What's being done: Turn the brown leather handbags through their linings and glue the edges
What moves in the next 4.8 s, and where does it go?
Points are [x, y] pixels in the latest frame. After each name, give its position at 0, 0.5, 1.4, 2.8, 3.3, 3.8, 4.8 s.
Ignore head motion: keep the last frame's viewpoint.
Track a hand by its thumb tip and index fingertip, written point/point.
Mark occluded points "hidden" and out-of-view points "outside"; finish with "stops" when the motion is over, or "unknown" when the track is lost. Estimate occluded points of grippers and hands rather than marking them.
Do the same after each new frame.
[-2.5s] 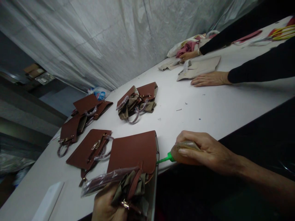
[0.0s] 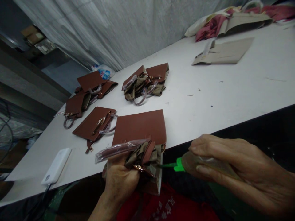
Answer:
brown leather handbag with olive lining: [138, 150] [139, 151] [140, 148] [138, 116] [160, 108] [163, 108] [136, 139]
amber glue bottle with green nozzle: [205, 166] [200, 163] [196, 128] [206, 63] [213, 24] [206, 28] [160, 59]
left hand: [139, 159]/[142, 146] [139, 159]/[144, 145] [141, 156]/[142, 144] [131, 157]/[144, 145] unknown
right hand: [206, 178]/[201, 181] [194, 153]/[193, 155] [190, 126]/[190, 127] [207, 43]/[188, 48] [207, 6]/[178, 29] [193, 6]/[160, 32] unknown

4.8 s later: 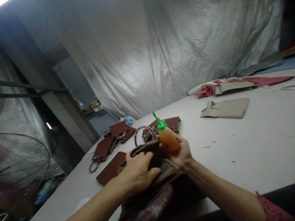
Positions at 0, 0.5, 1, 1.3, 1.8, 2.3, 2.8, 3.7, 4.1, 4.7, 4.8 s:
brown leather handbag with olive lining: [161, 187] [160, 183] [164, 186] [163, 190] [170, 201] [151, 184] [144, 188] [140, 188] [135, 194] [130, 192] [131, 200]
amber glue bottle with green nozzle: [171, 136] [164, 138] [160, 138] [156, 138] [146, 142] [164, 141] [173, 157] [170, 166] [163, 178] [220, 170] [229, 172]
left hand: [157, 164]/[156, 162] [174, 163]/[164, 149] [161, 181]/[152, 175] [170, 189]/[174, 190] outside/[196, 178] [165, 213]/[163, 212] [147, 204]/[150, 193] [157, 178]/[143, 162] [147, 169]/[149, 174] [128, 154]/[128, 156] [135, 154]/[134, 158]

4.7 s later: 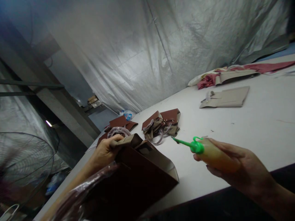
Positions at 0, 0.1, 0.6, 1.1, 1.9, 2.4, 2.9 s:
brown leather handbag with olive lining: [129, 181] [130, 188] [161, 189] [162, 187] [162, 190] [162, 193] [162, 194]
amber glue bottle with green nozzle: [218, 157] [227, 158] [228, 157] [212, 156] [209, 154] [211, 156] [216, 166]
left hand: [126, 146]/[126, 148] [133, 145]/[132, 149] [167, 157]/[170, 158] [168, 157]/[174, 157] [166, 158]/[171, 159] stops
right hand: [210, 144]/[199, 143] [218, 145]/[207, 143] [224, 150]/[221, 151] [208, 152]/[207, 153] [205, 154]/[205, 154] [207, 156]/[207, 157] [212, 164]/[210, 164]

